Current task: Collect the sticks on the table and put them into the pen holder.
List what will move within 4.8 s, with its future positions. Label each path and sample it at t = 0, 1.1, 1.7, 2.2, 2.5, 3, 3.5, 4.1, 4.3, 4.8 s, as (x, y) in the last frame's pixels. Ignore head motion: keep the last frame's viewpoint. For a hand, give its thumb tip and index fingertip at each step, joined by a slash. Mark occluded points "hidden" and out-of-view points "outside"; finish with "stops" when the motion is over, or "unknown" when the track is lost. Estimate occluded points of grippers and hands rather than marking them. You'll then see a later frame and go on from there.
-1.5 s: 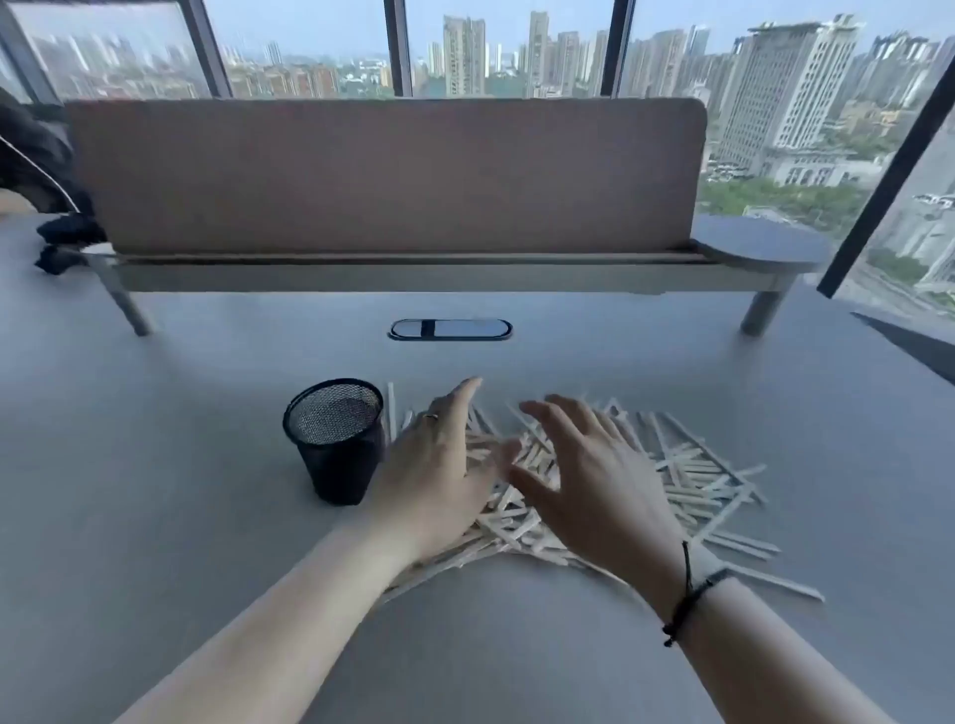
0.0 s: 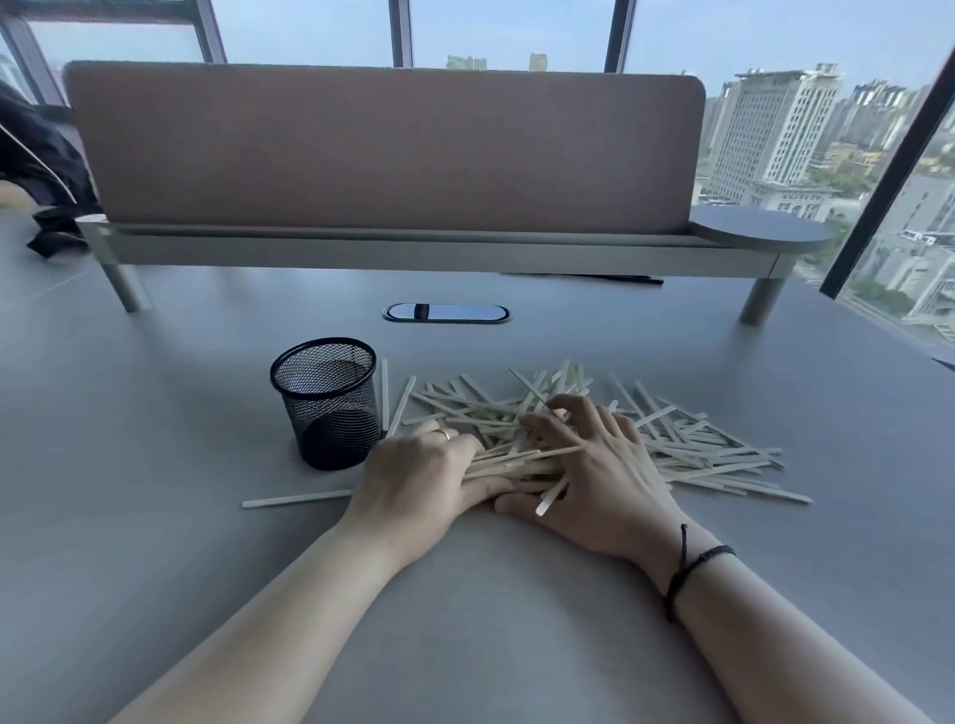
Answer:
bunch of wooden sticks: (480, 463) (408, 392) (402, 408) (392, 402) (386, 405) (372, 407) (392, 412) (403, 433) (396, 435) (401, 474)
bunch of wooden sticks: hidden (577, 468) (563, 468) (571, 453) (575, 447) (597, 430) (631, 425) (567, 462) (571, 459) (567, 473)
left hand: (510, 481)/(461, 473) (445, 399)/(383, 452) (454, 423)/(407, 456) (442, 404)/(431, 421) (432, 403)/(415, 452) (421, 396)/(405, 436) (449, 400)/(400, 462) (455, 405)/(427, 464) (446, 400)/(420, 464) (480, 422)/(428, 476)
right hand: (497, 507)/(516, 415) (513, 489)/(528, 451) (498, 508)/(560, 482) (531, 473)/(551, 470) (534, 464)/(544, 452) (556, 410)/(598, 452) (598, 354)/(629, 433) (520, 407)/(556, 474) (526, 403)/(562, 477) (504, 427)/(569, 480)

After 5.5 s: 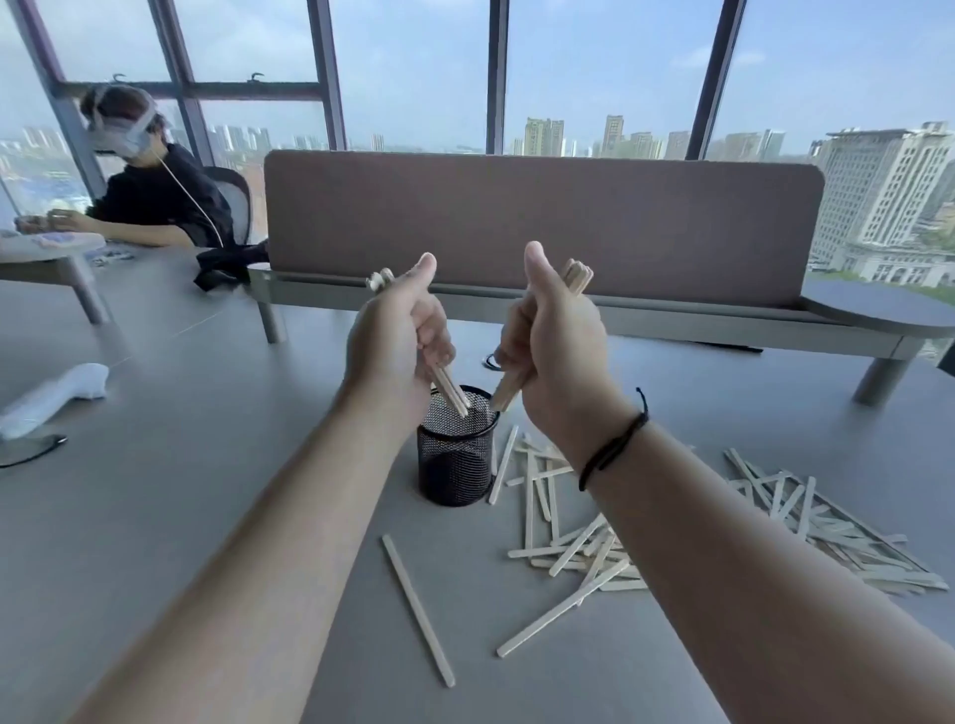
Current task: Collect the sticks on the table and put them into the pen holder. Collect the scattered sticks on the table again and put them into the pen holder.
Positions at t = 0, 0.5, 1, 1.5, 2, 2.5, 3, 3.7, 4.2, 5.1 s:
bunch of wooden sticks: (425, 351) (439, 407) hidden hidden hidden hidden hidden hidden hidden hidden
bunch of wooden sticks: (534, 340) (473, 409) hidden hidden hidden hidden hidden hidden hidden hidden
bunch of wooden sticks: hidden hidden hidden hidden hidden hidden hidden hidden (629, 515) (596, 522)
pile of wooden sticks: (716, 522) (716, 522) (716, 522) (711, 521) (699, 516) (689, 527) (679, 527) (685, 534) (694, 526) (697, 521)
left hand: (435, 265)/(399, 326) (412, 389)/(366, 367) (542, 582)/(520, 514) (657, 516)/(582, 451) (641, 470)/(572, 431) (621, 462)/(579, 434) (607, 478)/(572, 448) (615, 666)/(614, 476) (680, 565)/(647, 473) (625, 526)/(630, 492)
right hand: (524, 255)/(541, 322) (510, 352)/(510, 330) (608, 588)/(605, 508) (629, 580)/(644, 484) (725, 494)/(758, 475) (701, 513)/(716, 491) (698, 511)/(713, 488) (692, 515)/(709, 485) (679, 514)/(692, 490) (686, 505)/(698, 492)

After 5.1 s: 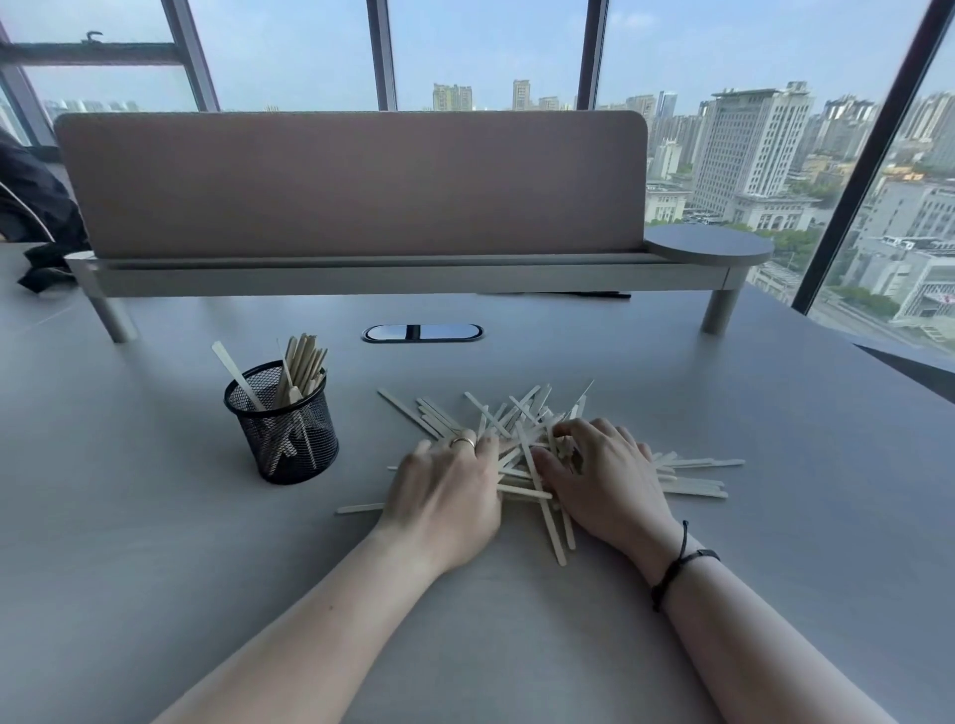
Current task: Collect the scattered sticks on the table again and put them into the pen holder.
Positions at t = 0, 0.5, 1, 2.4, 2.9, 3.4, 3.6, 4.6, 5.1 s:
bunch of wooden sticks: (455, 478) (428, 454) (408, 438) (368, 417) (363, 418) (369, 429) (364, 427) (354, 452) (425, 560)
pile of wooden sticks: (537, 460) (533, 463) (529, 457) (522, 453) (524, 453) (526, 449) (521, 447) (514, 452) (503, 458)
left hand: (479, 476)/(488, 444) (437, 460)/(442, 395) (434, 441)/(394, 458) (409, 394)/(397, 461) (409, 388)/(393, 439) (409, 390)/(397, 465) (410, 388)/(396, 459) (402, 385)/(357, 451) (478, 657)/(436, 566)
right hand: (536, 447)/(553, 434) (545, 444)/(561, 424) (552, 452)/(561, 419) (510, 507)/(537, 420) (520, 479)/(538, 427) (525, 482)/(535, 434) (529, 480)/(533, 441) (541, 468)/(568, 434) (497, 466)/(530, 391)

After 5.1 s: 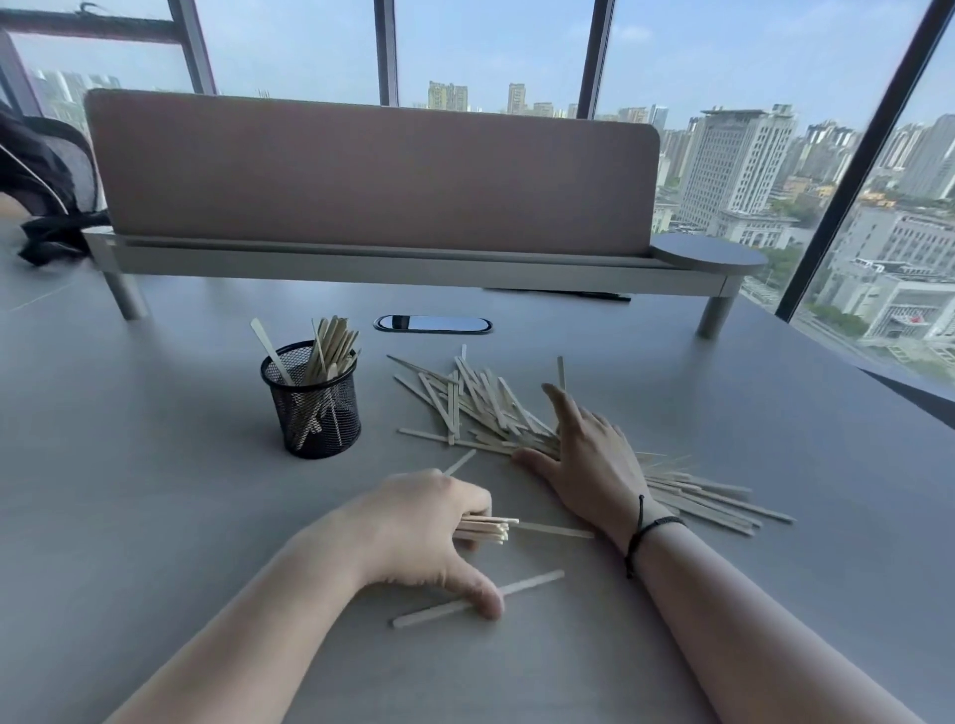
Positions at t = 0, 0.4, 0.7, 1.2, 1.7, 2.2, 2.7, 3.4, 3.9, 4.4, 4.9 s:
bunch of wooden sticks: (455, 527) (424, 472) (433, 465) (427, 464) (424, 466) (406, 427) (387, 439) (392, 443) (391, 446) (217, 277) (296, 373)
bunch of wooden sticks: hidden hidden (544, 444) (535, 438) (541, 421) (561, 332) (487, 427) (506, 440) (499, 449) (372, 285) (315, 367)
left hand: (508, 612)/(463, 534) (481, 475)/(441, 463) (483, 466)/(447, 453) (482, 465)/(446, 452) (480, 463)/(443, 451) (455, 403)/(398, 448) (425, 384)/(414, 441) (432, 391)/(404, 448) (432, 391)/(410, 452) (211, 179)/(209, 262) (272, 281)/(263, 277)
right hand: (514, 448)/(546, 380) (501, 457)/(560, 344) (503, 453)/(532, 384) (506, 438)/(547, 446) (505, 432)/(568, 432) (519, 283)/(558, 359) (439, 395)/(474, 449) (466, 373)/(505, 435) (448, 397)/(492, 440) (351, 187)/(376, 263) (301, 286)/(297, 286)

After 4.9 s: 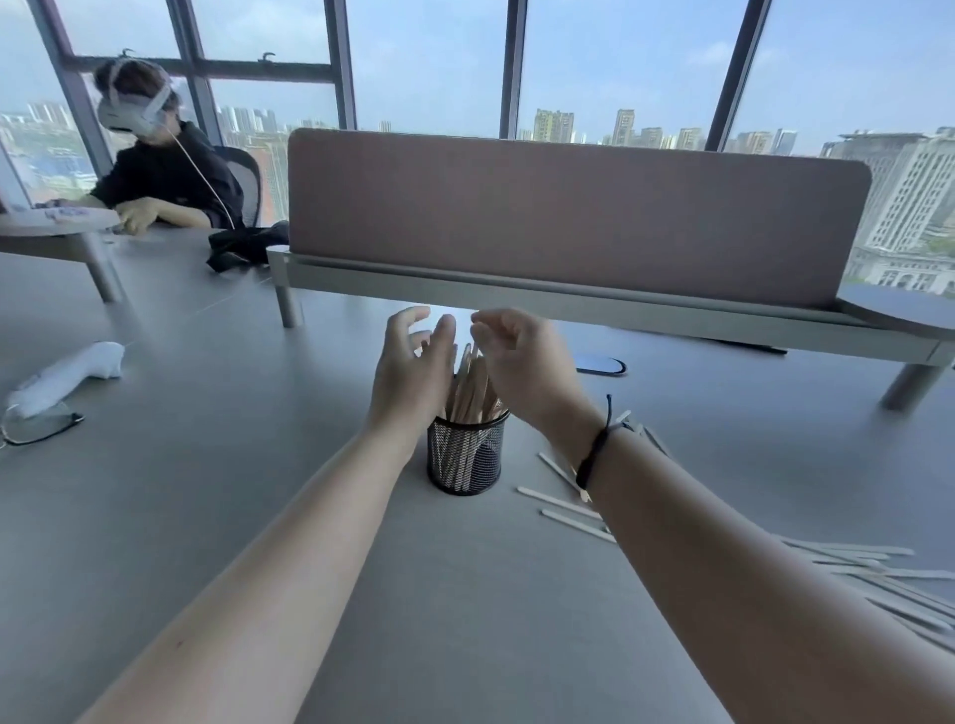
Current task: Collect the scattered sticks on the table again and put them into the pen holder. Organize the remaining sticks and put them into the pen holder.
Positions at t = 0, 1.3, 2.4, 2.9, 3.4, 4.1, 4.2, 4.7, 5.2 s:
pile of wooden sticks: (619, 500) (705, 521) (713, 560) (720, 569) (693, 562) (674, 550) (670, 548) (652, 543) (671, 569)
left hand: (450, 317)/(436, 310) (690, 574)/(651, 463) (721, 618)/(692, 520) (728, 648)/(697, 529) (711, 642)/(663, 502) (699, 604)/(664, 512) (696, 601)/(665, 517) (697, 594)/(661, 503) (685, 624)/(630, 460)
right hand: (477, 324)/(469, 322) (756, 562)/(765, 536) (746, 612)/(757, 569) (857, 521)/(861, 522) (758, 538)/(765, 549) (706, 474)/(730, 469) (698, 455)/(728, 454) (599, 445)/(599, 413) (615, 520)/(612, 516)

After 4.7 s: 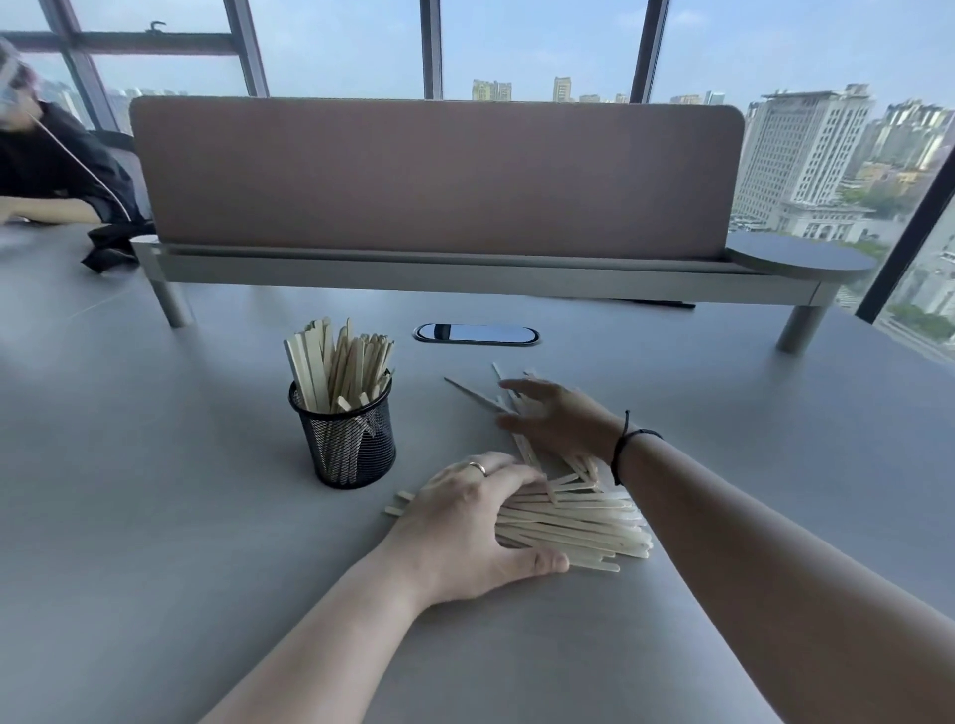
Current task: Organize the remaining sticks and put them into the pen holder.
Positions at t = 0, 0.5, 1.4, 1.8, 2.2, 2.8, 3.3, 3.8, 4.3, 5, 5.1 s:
pile of wooden sticks: (545, 511) (555, 536) (550, 540) (548, 546) (545, 550) (541, 540) (551, 532) (553, 529) (560, 532) (557, 523) (558, 524)
left hand: (573, 558)/(548, 470) (561, 590)/(516, 430) (585, 605)/(543, 462) (601, 612)/(551, 465) (534, 614)/(493, 465) (542, 605)/(494, 460) (547, 612)/(477, 451) (606, 616)/(529, 450) (600, 611)/(535, 435) (610, 562)/(556, 476) (603, 554)/(556, 478)
right hand: (495, 418)/(499, 385) (505, 493)/(498, 490) (578, 531)/(570, 481) (560, 528)/(556, 476) (599, 559)/(618, 465) (594, 536)/(607, 466) (592, 544)/(630, 451) (548, 522)/(582, 433) (625, 432)/(610, 426) (555, 473)/(543, 468) (553, 473)/(543, 466)

